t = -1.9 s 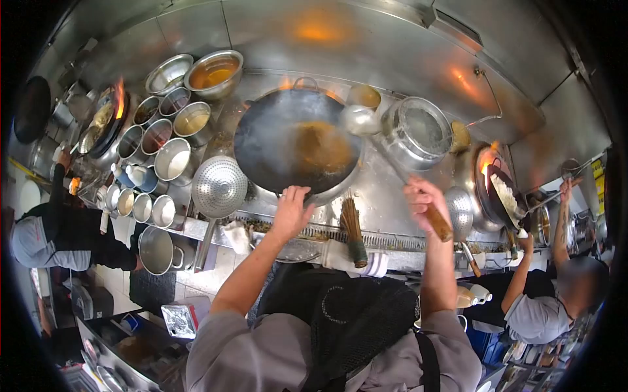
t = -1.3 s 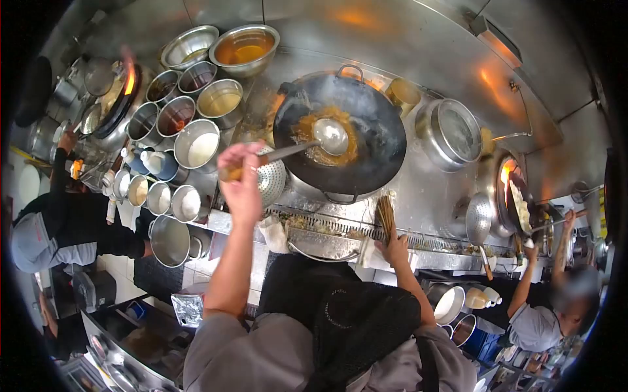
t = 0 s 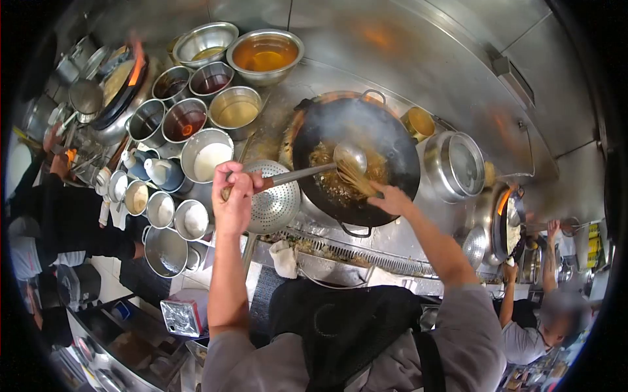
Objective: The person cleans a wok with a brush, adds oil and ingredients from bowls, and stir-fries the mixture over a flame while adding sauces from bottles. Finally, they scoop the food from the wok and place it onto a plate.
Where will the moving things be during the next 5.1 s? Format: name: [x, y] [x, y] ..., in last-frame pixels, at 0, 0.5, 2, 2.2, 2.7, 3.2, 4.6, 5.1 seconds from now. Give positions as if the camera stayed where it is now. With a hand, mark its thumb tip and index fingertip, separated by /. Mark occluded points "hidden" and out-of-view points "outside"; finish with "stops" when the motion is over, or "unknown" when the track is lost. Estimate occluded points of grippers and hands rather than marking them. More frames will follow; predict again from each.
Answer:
long steel ladle with wooden grip: [304, 172] [328, 193] [367, 199] [380, 200] [408, 214] [414, 265] [418, 239] [418, 239]
bamboo wok brush: [359, 182] [347, 176] [474, 154] [478, 166] [491, 233] [480, 239] [346, 192] [352, 156]
folded white cloth: [284, 259] [284, 259] [284, 259] [284, 259] [284, 259] [284, 259] [319, 244] [344, 229]
left hand: [250, 175]/[240, 163] [301, 230]/[300, 219] [292, 252]/[290, 233] [323, 263]/[321, 240] [349, 286]/[344, 263] [381, 305]/[377, 288] [315, 236]/[319, 231] [353, 220]/[347, 218]
right hand: [370, 197]/[372, 181] [355, 201]/[358, 176] [487, 177]/[484, 147] [478, 189]/[485, 161] [493, 245]/[498, 220] [469, 258]/[478, 245] [363, 211]/[361, 192] [353, 173]/[358, 157]

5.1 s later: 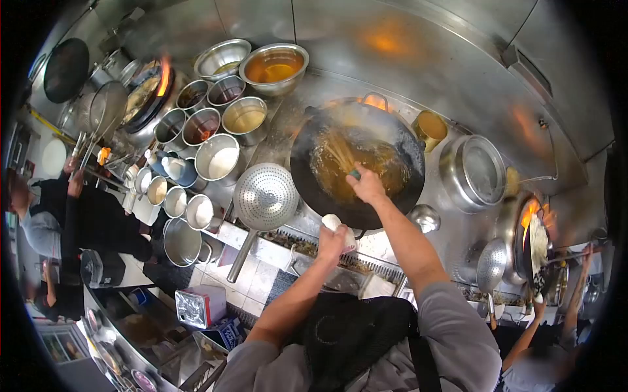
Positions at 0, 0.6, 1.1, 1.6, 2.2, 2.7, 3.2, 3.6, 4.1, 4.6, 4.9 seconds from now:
bamboo wok brush: [342, 157] [330, 179] [349, 175] [351, 171] [329, 162] [377, 143] [383, 204] [378, 200] [329, 187] [333, 182] [365, 176]
right hand: [348, 175]/[356, 160] [347, 195]/[349, 177] [357, 189]/[362, 175] [356, 191]/[364, 177] [337, 180]/[346, 169] [382, 164]/[389, 147] [401, 211]/[397, 198] [393, 222]/[394, 201] [347, 208]/[348, 192] [354, 200]/[358, 188] [377, 184]/[379, 173]

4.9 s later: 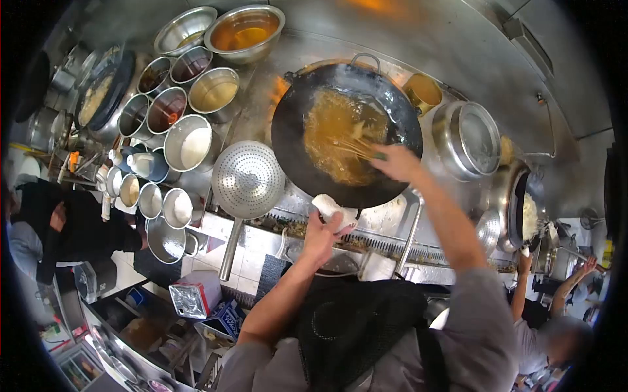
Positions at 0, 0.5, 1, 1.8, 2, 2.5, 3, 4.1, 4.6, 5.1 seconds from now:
black wok: [347, 136] [347, 135] [347, 134] [357, 136] [358, 139] [352, 149] [408, 156] [351, 135] [375, 171] [344, 132]
bamboo wok brush: [359, 150] [348, 147] [342, 151] [402, 152] [438, 171] [423, 251] [456, 201] [395, 260] [350, 240] [483, 47]
folded white cloth: [333, 212] [332, 212] [331, 211] [332, 210] [329, 210] [333, 231] [347, 241] [321, 206] [313, 244] [328, 205]
left hand: [339, 211]/[335, 202] [339, 211]/[336, 204] [337, 213]/[336, 206] [339, 207]/[337, 203] [341, 201]/[338, 199] [343, 225]/[339, 217] [355, 243]/[343, 222] [329, 200]/[328, 195] [325, 249]/[314, 233] [331, 201]/[329, 196]
right hand: [373, 159]/[375, 146] [354, 164]/[359, 150] [349, 175]/[356, 155] [424, 178]/[428, 161] [428, 211]/[447, 191] [418, 287]/[432, 263] [475, 217]/[457, 193] [381, 290]/[404, 270] [356, 262]/[366, 236] [446, 76]/[487, 71]

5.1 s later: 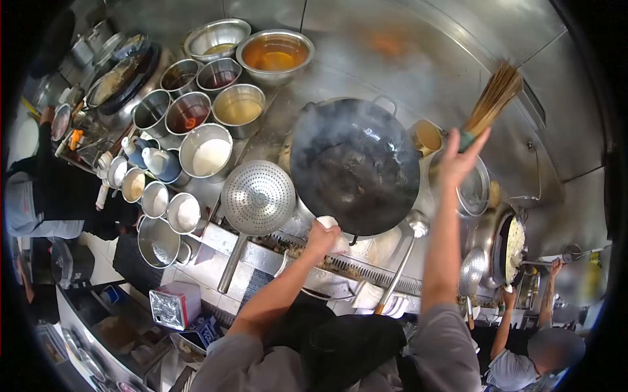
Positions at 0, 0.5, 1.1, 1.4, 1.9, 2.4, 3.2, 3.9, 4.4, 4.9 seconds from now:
long steel ladle with wooden grip: [402, 265] [402, 265] [402, 265] [402, 265] [404, 264] [437, 230] [284, 81] [396, 231] [369, 226] [345, 246]
bamboo wok brush: [489, 106] [386, 178] [338, 182] [450, 170] [366, 274] stops
folded white cloth: [332, 232] [325, 235] [324, 236] [281, 258] [267, 263] stops
left hand: [336, 228]/[334, 224] [328, 216]/[320, 219] [328, 222]/[318, 219] [288, 253]/[276, 237] [274, 264]/[251, 242] [244, 308]/[231, 307] [202, 313]/[204, 314] [222, 340]/[218, 337] outside outside
right hand: [455, 128]/[488, 126] [387, 201]/[397, 184] [342, 203]/[345, 188] [434, 191]/[453, 184] [392, 275]/[408, 263] [430, 239]/[444, 224] [287, 97]/[289, 92] [418, 245]/[416, 242] [377, 246]/[375, 249] [351, 255]/[351, 249]

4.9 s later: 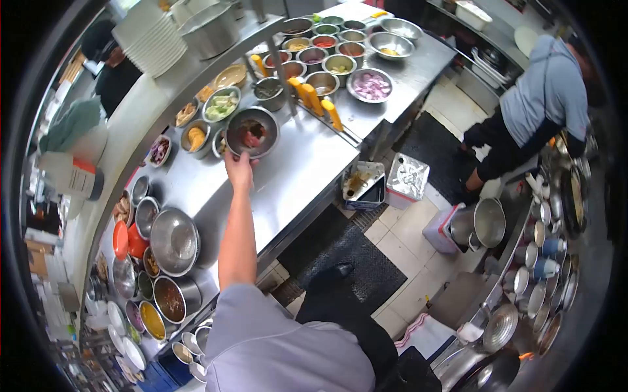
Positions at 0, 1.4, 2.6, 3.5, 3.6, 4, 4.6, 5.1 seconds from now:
long steel ladle with wooden grip: [469, 386] outside outside outside outside outside outside outside
small steel ingredient bowl: [251, 132] outside [503, 337] [500, 327] stops
chopped pink meat pieces: [253, 135] hidden hidden outside outside outside outside outside
left hand: [246, 149]/[241, 145] [497, 386]/[500, 386] [495, 334]/[496, 330] outside/[472, 391] outside/[472, 391] [445, 375]/[461, 367] [434, 343]/[446, 329] [416, 319]/[422, 304]
right hand: [466, 391]/[465, 389] outside outside outside outside outside outside outside

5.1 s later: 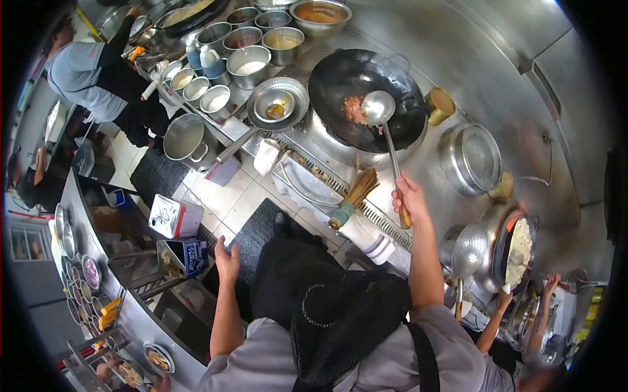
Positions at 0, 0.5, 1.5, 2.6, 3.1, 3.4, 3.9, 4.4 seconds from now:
long steel ladle with wooden grip: [391, 149] [367, 135] hidden [392, 152] [388, 147] [408, 162] [377, 145] [394, 148]
folded white cloth: [267, 156] [267, 156] [267, 156] [267, 156] [268, 155] [269, 154] [278, 139] [314, 142]
chopped pink meat pieces: [354, 110] [347, 113] hidden [353, 106] [363, 96] [354, 86] [342, 76] [350, 77]
left hand: [234, 242]/[222, 235] [216, 254]/[207, 246] [106, 302]/[105, 303] [137, 211]/[138, 202] [308, 104]/[303, 93] [267, 155]/[257, 142] [283, 134]/[286, 131] [309, 125]/[320, 135]
right hand: [399, 171]/[398, 164] [372, 155]/[374, 147] [317, 132]/[322, 123] [394, 198]/[404, 183] [407, 197]/[409, 175] [444, 219]/[441, 192] [395, 194]/[395, 166] [416, 196]/[413, 170]

